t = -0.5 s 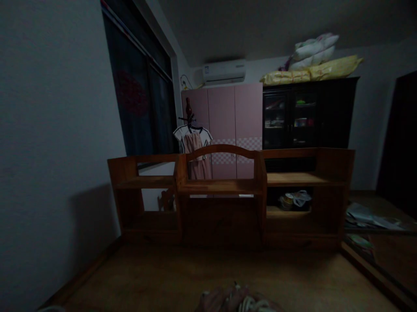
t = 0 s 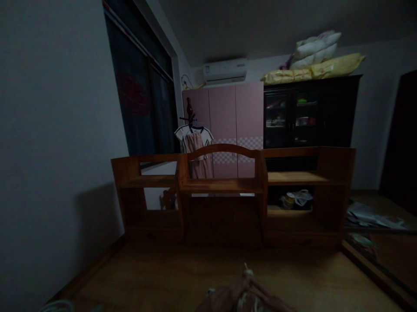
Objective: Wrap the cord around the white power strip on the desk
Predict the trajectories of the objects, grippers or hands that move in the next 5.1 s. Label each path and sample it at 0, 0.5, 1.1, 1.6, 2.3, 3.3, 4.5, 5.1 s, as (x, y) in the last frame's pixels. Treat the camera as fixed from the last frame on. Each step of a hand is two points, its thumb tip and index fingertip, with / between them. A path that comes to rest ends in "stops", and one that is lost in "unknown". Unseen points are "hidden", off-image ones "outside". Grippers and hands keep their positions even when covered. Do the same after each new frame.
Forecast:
white power strip with cord: (246, 302) (250, 303) (224, 274) (232, 283) (237, 304) outside (216, 267) (241, 304)
left hand: (242, 307)/(256, 291) (239, 305)/(244, 276) (220, 290)/(215, 249) (232, 304)/(224, 260) outside/(243, 281) outside/(250, 303) (216, 277)/(210, 249) outside/(242, 282)

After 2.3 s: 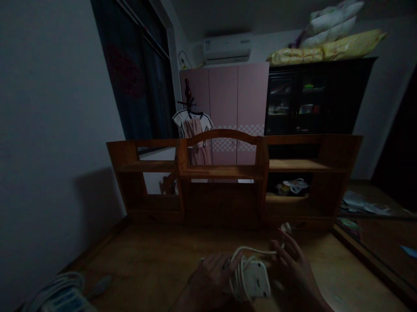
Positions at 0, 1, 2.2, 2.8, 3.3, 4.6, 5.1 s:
white power strip with cord: (236, 276) (241, 285) (216, 246) (239, 277) (213, 242) (215, 249) (240, 280)
left hand: (237, 293)/(241, 257) (230, 283)/(247, 275) (215, 254)/(209, 229) (236, 292)/(240, 258) (214, 249)/(203, 226) (219, 259)/(205, 228) (237, 298)/(238, 258)
right hand: (278, 247)/(279, 232) (264, 271)/(256, 252) (257, 305)/(254, 294) (270, 257)/(269, 261) (280, 252)/(279, 249) (259, 271)/(252, 246) (262, 275)/(256, 263)

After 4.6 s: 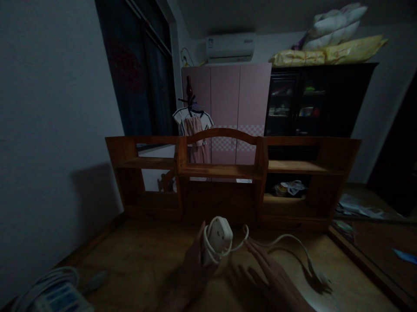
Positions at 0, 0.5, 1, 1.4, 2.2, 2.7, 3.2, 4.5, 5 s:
white power strip with cord: (212, 247) (236, 277) (220, 248) (211, 241) (233, 278) (233, 269) (212, 239) outside outside
left hand: (216, 257)/(203, 226) (232, 296)/(235, 257) (219, 261)/(216, 234) (212, 250)/(203, 224) (227, 293)/(238, 268) (226, 282)/(241, 262) (212, 248)/(209, 224) outside outside
right hand: (255, 270)/(249, 245) (257, 273)/(252, 261) (275, 254)/(271, 247) (267, 255)/(263, 249) (270, 270)/(261, 264) (268, 255)/(265, 252) (277, 251)/(278, 256) (267, 280)/(252, 262) outside

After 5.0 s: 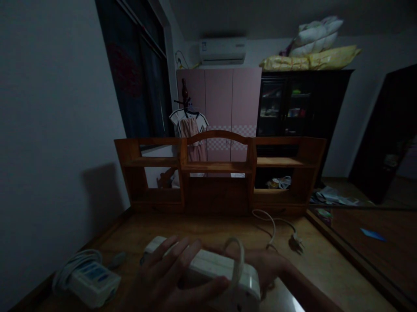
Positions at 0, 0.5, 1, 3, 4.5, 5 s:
white power strip with cord: (205, 270) (192, 289) (174, 250) (239, 288) (220, 282) (199, 270)
right hand: (238, 311)/(219, 269) (231, 173)/(221, 185) (257, 171)/(263, 171) (250, 236)/(246, 232) (221, 247)/(222, 257) (234, 261)/(234, 263)

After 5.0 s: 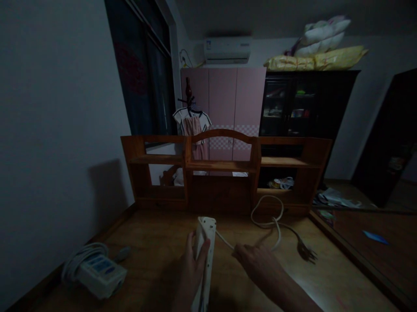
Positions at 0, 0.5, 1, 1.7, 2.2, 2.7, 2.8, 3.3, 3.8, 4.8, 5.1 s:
white power strip with cord: (204, 264) (223, 255) (240, 275) (205, 267) (206, 269) (223, 252) (229, 260) (244, 277) (214, 270) (223, 264) (228, 264)
left hand: (205, 238)/(197, 231) (227, 260)/(226, 244) unknown
right hand: (238, 257)/(239, 259) (238, 256)/(242, 252) (229, 246)/(231, 246) (238, 252)/(240, 255) (240, 234)/(245, 238) (235, 256)/(235, 260) (236, 262)/(238, 258) (230, 257)/(234, 253) (227, 246)/(224, 250) (235, 251)/(234, 256) (240, 260)/(239, 261)

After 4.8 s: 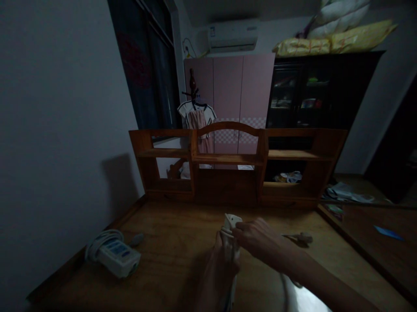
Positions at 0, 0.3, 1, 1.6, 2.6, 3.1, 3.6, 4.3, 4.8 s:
white power strip with cord: (230, 251) (234, 252) (250, 265) (213, 254) (255, 277) (231, 266) (208, 258) (250, 290) (265, 280)
left hand: (239, 255)/(234, 240) (250, 263)/(243, 239) (262, 289)/(246, 251) (223, 237)/(216, 234) (266, 288)/(265, 281) (220, 238)/(243, 268) (211, 233)/(219, 247) unknown
right hand: (242, 239)/(241, 244) (247, 248)/(245, 249) (243, 244)/(239, 240) (242, 228)/(249, 229) (251, 273)/(249, 258) (242, 244)/(240, 249) (248, 234)/(255, 236) (246, 286)/(249, 275) (249, 261)/(243, 255)

